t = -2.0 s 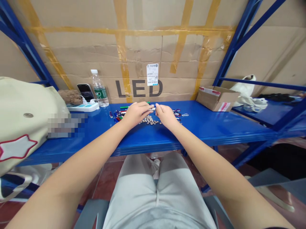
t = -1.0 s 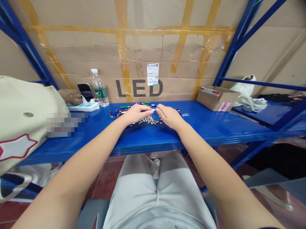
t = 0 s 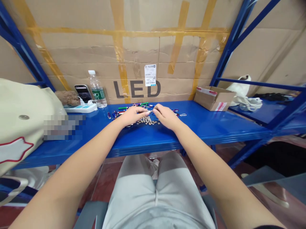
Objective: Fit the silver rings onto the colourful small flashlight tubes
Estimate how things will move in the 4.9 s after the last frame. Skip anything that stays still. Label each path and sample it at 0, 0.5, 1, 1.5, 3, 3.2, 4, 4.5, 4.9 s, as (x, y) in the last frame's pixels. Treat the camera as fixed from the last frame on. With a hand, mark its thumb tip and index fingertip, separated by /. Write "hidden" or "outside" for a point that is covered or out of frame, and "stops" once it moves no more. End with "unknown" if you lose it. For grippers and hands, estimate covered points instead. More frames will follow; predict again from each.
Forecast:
silver flashlight tube: (148, 112) (148, 114) (148, 114) (149, 114) (147, 111) (144, 109) (143, 107) (144, 111) (145, 113)
left hand: (151, 113)/(150, 115) (151, 115)/(151, 116) (151, 116)/(150, 118) (152, 116)/(152, 117) (148, 113)/(148, 116) (146, 109)/(146, 112) (147, 108)/(145, 113) (149, 111)/(142, 115) (150, 113)/(145, 117)
right hand: (153, 110)/(154, 114) (152, 112)/(154, 118) (152, 113)/(152, 114) (152, 111)/(153, 116) (153, 109)/(154, 114) (161, 106)/(160, 107) (155, 109)/(154, 109) (149, 116)/(151, 113) (153, 109)/(152, 115)

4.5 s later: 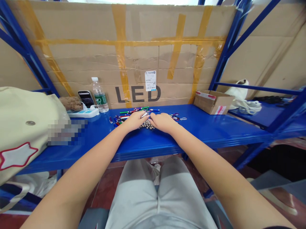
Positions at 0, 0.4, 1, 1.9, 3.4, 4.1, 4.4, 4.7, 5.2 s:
silver flashlight tube: hidden hidden hidden (139, 116) (145, 116) stops
left hand: (149, 116)/(143, 120) (151, 117)/(146, 122) (148, 113)/(148, 113) (139, 119)/(139, 119) (145, 118)/(146, 116) stops
right hand: (149, 120)/(152, 117) (154, 114)/(153, 119) (157, 110)/(157, 113) (156, 127)/(154, 126) (154, 127)/(153, 126) (150, 118)/(149, 117) (153, 120)/(151, 116) (153, 128)/(153, 127) (154, 120)/(154, 121)

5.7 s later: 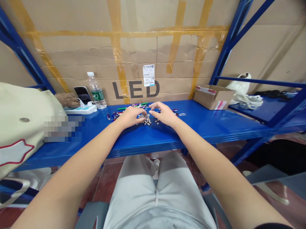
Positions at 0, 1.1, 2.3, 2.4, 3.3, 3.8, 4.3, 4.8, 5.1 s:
right hand: (150, 111)/(151, 110) (151, 123)/(150, 122) (152, 119)/(151, 119) (151, 115)/(150, 115) (159, 115)/(160, 115) (158, 115)/(158, 116) (151, 112)/(150, 113) (154, 113)/(153, 114) (154, 113)/(154, 115)

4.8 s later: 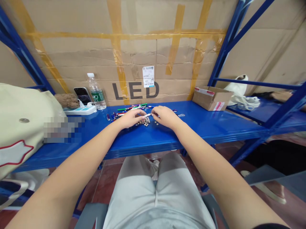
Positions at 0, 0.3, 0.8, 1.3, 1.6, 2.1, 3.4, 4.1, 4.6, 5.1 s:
silver flashlight tube: (146, 116) (147, 115) (147, 111) (147, 111) (149, 111) (146, 113) (145, 110) (145, 110) (145, 111) (147, 109)
silver carabiner clip: hidden hidden hidden hidden hidden hidden (153, 114) (152, 117) (150, 115) (153, 124)
small flashlight end cap: (151, 114) (151, 114) (153, 111) (153, 110) (155, 110) (151, 112) (149, 108) (149, 108) (149, 109) (151, 107)
left hand: (145, 117)/(146, 116) (146, 116)/(147, 115) (146, 112)/(147, 112) (148, 112)/(148, 112) (149, 112)/(149, 112) (147, 114)/(146, 114) (144, 111)/(146, 108) (145, 112)/(147, 109) (146, 112)/(148, 110) (147, 110)/(149, 109)
right hand: (153, 114)/(152, 115) (153, 114)/(154, 116) (153, 110)/(155, 114) (152, 105)/(153, 113) (154, 103)/(155, 113) (151, 110)/(152, 115) (161, 114)/(160, 116) (153, 117)/(154, 116) (152, 114)/(152, 115) (148, 116)/(146, 115)

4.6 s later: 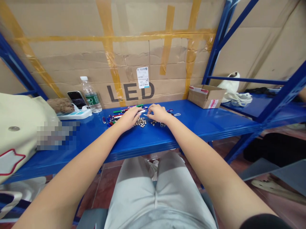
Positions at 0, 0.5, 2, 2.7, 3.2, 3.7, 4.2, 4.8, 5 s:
silver carabiner clip: (146, 116) (150, 125) (146, 116) (146, 113) (147, 112) (147, 111) (147, 112) (145, 113) (144, 110)
left hand: (141, 113)/(144, 111) (142, 111)/(145, 110) (143, 113)/(144, 114) (145, 114)/(141, 117) (144, 110)/(138, 115) (144, 116)/(140, 116) (144, 116)/(140, 120) (143, 115)/(139, 120) (139, 111)/(137, 114)
right hand: (148, 115)/(149, 116) (144, 117)/(142, 116) (149, 116)/(146, 116) (147, 114)/(149, 113) (145, 114)/(145, 112) (148, 114)/(149, 115) (148, 114)/(148, 116) (146, 117)/(147, 116) (150, 112)/(151, 111)

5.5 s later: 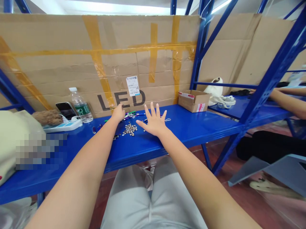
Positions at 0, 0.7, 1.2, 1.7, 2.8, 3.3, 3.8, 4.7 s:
purple flashlight tube: hidden hidden (115, 122) (117, 119) (123, 121) (125, 121) (124, 121) (125, 118)
left hand: (124, 111)/(125, 105) (115, 123)/(114, 123) (118, 124)/(116, 125) (119, 120)/(119, 118) (126, 124)/(126, 123) (127, 124)/(130, 122) (126, 122)/(128, 120) (124, 121)/(128, 119)
right hand: (136, 121)/(144, 105) (142, 128)/(146, 126) (142, 123)/(143, 123) (134, 125)/(132, 125) (131, 121)/(130, 121) (130, 121)/(128, 119) unknown

